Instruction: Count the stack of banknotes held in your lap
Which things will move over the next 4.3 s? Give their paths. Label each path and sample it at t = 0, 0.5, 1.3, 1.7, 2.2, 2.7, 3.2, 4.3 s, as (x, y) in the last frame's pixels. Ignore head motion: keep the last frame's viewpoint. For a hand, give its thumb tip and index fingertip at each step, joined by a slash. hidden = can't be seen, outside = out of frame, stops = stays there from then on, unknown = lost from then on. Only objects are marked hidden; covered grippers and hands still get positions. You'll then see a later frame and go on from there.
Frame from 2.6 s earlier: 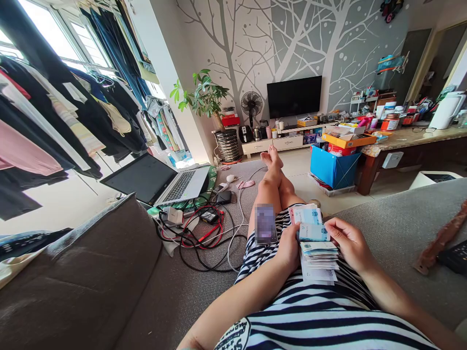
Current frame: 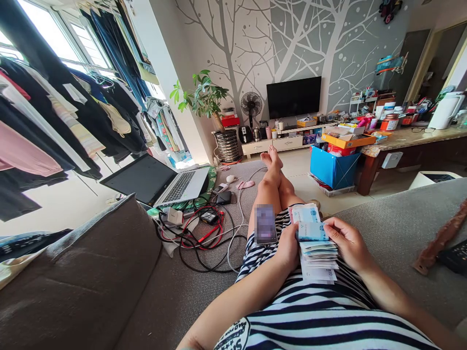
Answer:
right hand: (324, 226)/(323, 234) (325, 226)/(324, 237) (325, 227)/(326, 239) (324, 225)/(329, 243) (323, 222)/(329, 236) (324, 225)/(325, 236) (325, 225)/(325, 232) (326, 226)/(327, 236)

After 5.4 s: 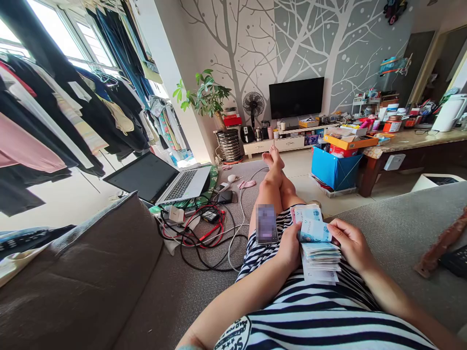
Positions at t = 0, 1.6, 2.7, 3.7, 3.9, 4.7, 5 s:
left hand: (304, 222)/(308, 225) (305, 224)/(309, 229) (305, 224)/(307, 229) (307, 224)/(308, 230) (307, 224)/(310, 231) (311, 230)/(311, 229) (306, 225)/(310, 227)
right hand: (327, 225)/(333, 240) (325, 229)/(329, 243) (325, 223)/(329, 236) (327, 222)/(325, 232) (327, 223)/(325, 233) (323, 223)/(330, 236) (324, 223)/(331, 237)

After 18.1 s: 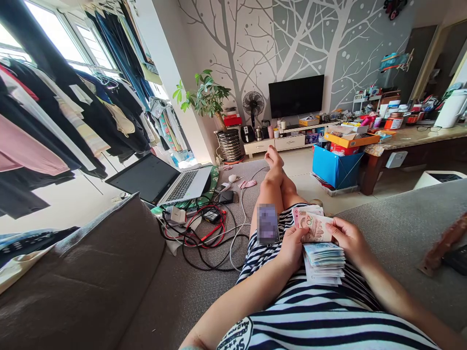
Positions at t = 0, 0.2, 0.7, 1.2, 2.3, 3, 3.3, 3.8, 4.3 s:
right hand: (325, 224)/(327, 235) (326, 223)/(332, 237) (327, 224)/(333, 238) (328, 224)/(328, 233) (335, 224)/(335, 241) (328, 223)/(331, 236) stops

